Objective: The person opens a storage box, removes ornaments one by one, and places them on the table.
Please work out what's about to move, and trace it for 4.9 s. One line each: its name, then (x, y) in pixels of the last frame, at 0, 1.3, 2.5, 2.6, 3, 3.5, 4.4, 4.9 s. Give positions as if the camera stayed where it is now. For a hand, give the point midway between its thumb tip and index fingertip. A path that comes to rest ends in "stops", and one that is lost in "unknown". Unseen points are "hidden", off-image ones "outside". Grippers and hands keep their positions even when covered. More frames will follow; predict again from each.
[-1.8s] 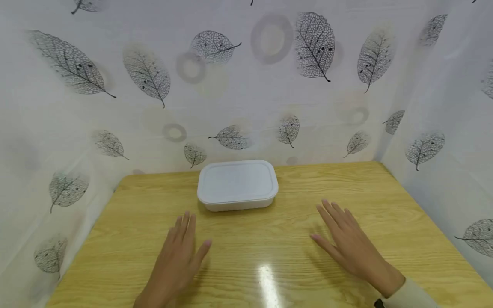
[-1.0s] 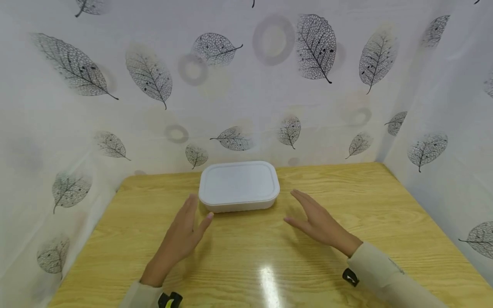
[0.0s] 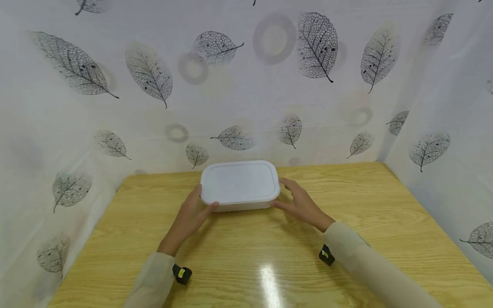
white plastic lid: (240, 182) (239, 182) (240, 181) (240, 181) (240, 182) (240, 180) (243, 192) (245, 203)
left hand: (209, 193) (208, 194) (208, 193) (208, 193) (208, 192) (207, 192) (208, 206) (208, 219)
right hand: (273, 192) (272, 189) (271, 188) (271, 188) (271, 187) (271, 188) (279, 198) (287, 210)

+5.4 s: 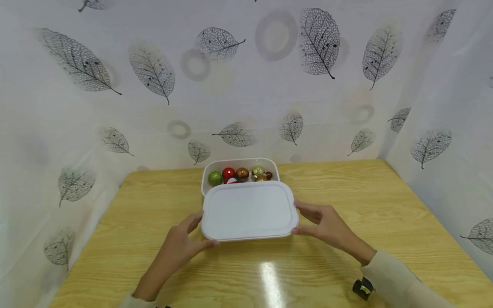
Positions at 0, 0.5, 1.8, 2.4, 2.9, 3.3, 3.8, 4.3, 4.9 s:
white plastic lid: (250, 210) (250, 223) (250, 236) stops
left hand: (210, 227) (210, 241) (212, 256) (211, 258) (211, 259) (212, 255) (207, 233) (205, 208) (199, 194)
right hand: (293, 216) (296, 226) (294, 241) (291, 242) (290, 242) (292, 237) (292, 218) (282, 198) (267, 187)

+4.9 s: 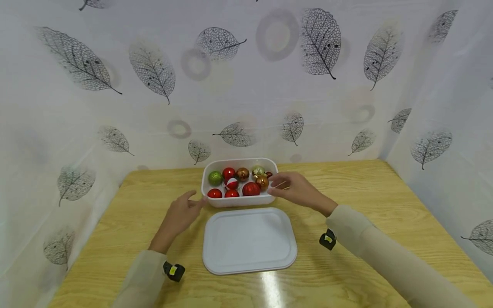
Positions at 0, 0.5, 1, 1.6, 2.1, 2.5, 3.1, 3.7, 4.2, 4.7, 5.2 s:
large ribbed red ornament: (251, 190) (251, 190) (251, 190) (248, 190) (247, 189) (247, 189) (248, 187) (256, 178) (273, 169) (287, 169) (291, 175)
right hand: (267, 187) (257, 185) (252, 185) (249, 187) (244, 190) (242, 190) (245, 187) (254, 176) (272, 168) (287, 166) (290, 174)

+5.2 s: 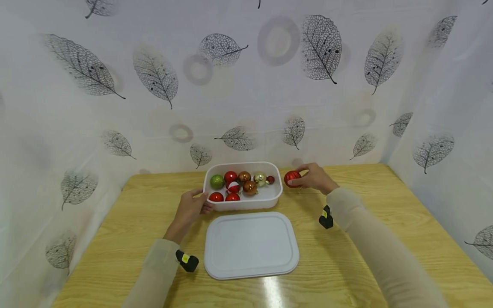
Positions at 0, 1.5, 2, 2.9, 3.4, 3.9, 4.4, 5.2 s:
right hand: (292, 178) (294, 177) (297, 171) (281, 166) (266, 173) (256, 182) (251, 187) (248, 188)

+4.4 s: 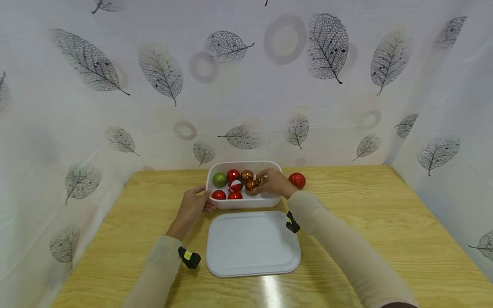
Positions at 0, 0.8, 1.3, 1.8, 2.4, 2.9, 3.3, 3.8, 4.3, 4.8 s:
shiny copper ornament: (252, 187) (252, 185) (252, 185) (253, 182) (260, 174) (272, 167) (285, 162) (303, 163) (311, 170) (315, 180)
right hand: (254, 186) (251, 187) (250, 187) (251, 183) (258, 175) (270, 167) (283, 163) (301, 162) (310, 170) (314, 178)

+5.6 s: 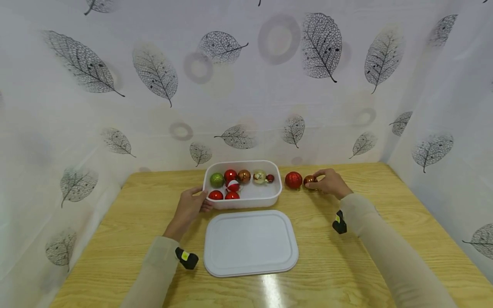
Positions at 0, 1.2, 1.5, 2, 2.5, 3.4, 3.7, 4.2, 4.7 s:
right hand: (309, 181) (305, 166) (294, 165) (275, 169) (262, 173) (258, 175) (256, 178) (253, 181) (252, 185)

